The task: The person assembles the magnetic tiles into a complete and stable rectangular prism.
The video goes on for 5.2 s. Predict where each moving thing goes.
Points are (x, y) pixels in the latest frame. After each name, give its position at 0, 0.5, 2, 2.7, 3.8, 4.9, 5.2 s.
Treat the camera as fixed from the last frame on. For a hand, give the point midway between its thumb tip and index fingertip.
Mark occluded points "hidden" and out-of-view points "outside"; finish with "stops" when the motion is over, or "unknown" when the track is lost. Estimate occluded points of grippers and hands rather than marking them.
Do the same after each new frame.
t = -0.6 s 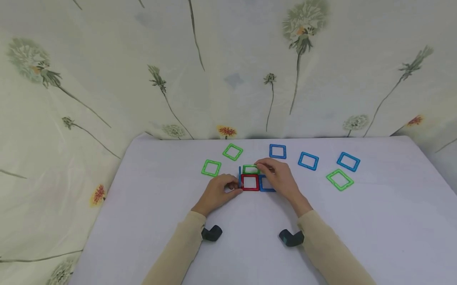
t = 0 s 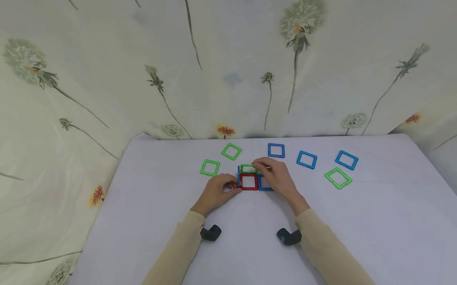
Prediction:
blue and red square magnetic tile: (276, 150) (276, 150) (276, 150) (276, 150) (276, 150) (280, 160) (281, 161)
right hand: (262, 163) (261, 164) (261, 164) (263, 162) (286, 157) (286, 165) (285, 165)

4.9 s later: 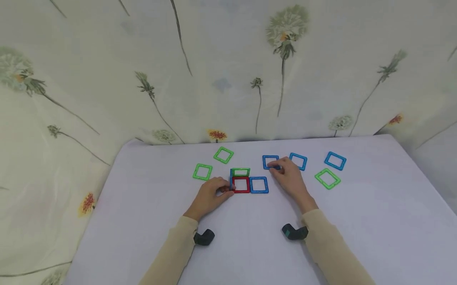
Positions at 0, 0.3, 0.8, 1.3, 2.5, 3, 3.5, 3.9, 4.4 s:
blue and red square magnetic tile: (271, 162) (272, 163) (271, 164) (270, 164) (268, 162) (265, 165) (263, 170) stops

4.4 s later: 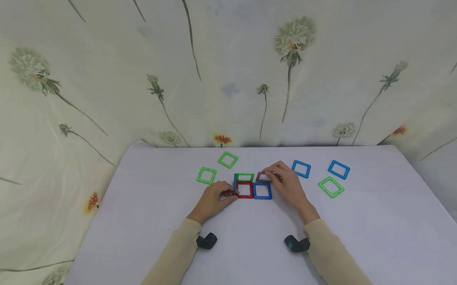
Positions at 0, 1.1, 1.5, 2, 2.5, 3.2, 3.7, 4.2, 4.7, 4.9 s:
right hand: (272, 172) (270, 172) (269, 172) (268, 173) (268, 173) (269, 171) (272, 168) (286, 168) (299, 168) (302, 168)

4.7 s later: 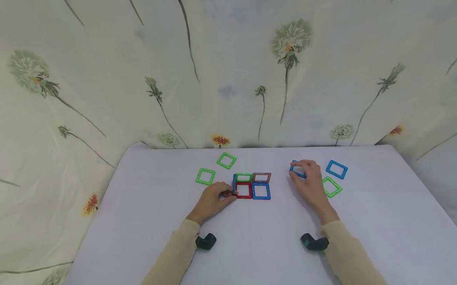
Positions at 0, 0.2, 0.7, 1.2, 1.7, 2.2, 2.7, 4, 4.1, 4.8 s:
blue square magnetic tile: (298, 169) (299, 169) (299, 169) (298, 170) (298, 170) (298, 168) (297, 168) (283, 181) (282, 181) (279, 185)
right hand: (297, 168) (300, 167) (300, 167) (299, 168) (299, 168) (299, 165) (297, 166) (288, 178) (288, 179) (285, 184)

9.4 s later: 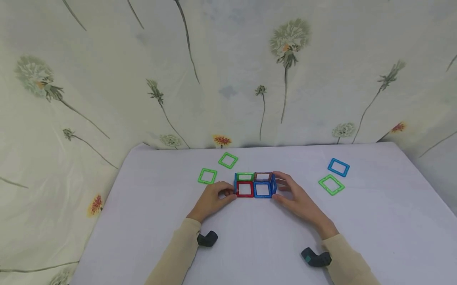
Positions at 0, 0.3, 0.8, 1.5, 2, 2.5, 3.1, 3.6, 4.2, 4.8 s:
green square magnetic tile: (331, 185) (331, 185) (331, 185) (331, 185) (331, 185) (332, 185) (330, 186) (330, 182) (313, 179) (307, 179)
right hand: (280, 183) (283, 183) (297, 180) (330, 173) (346, 177) (344, 181) (343, 181) (343, 175) (326, 173) (320, 173)

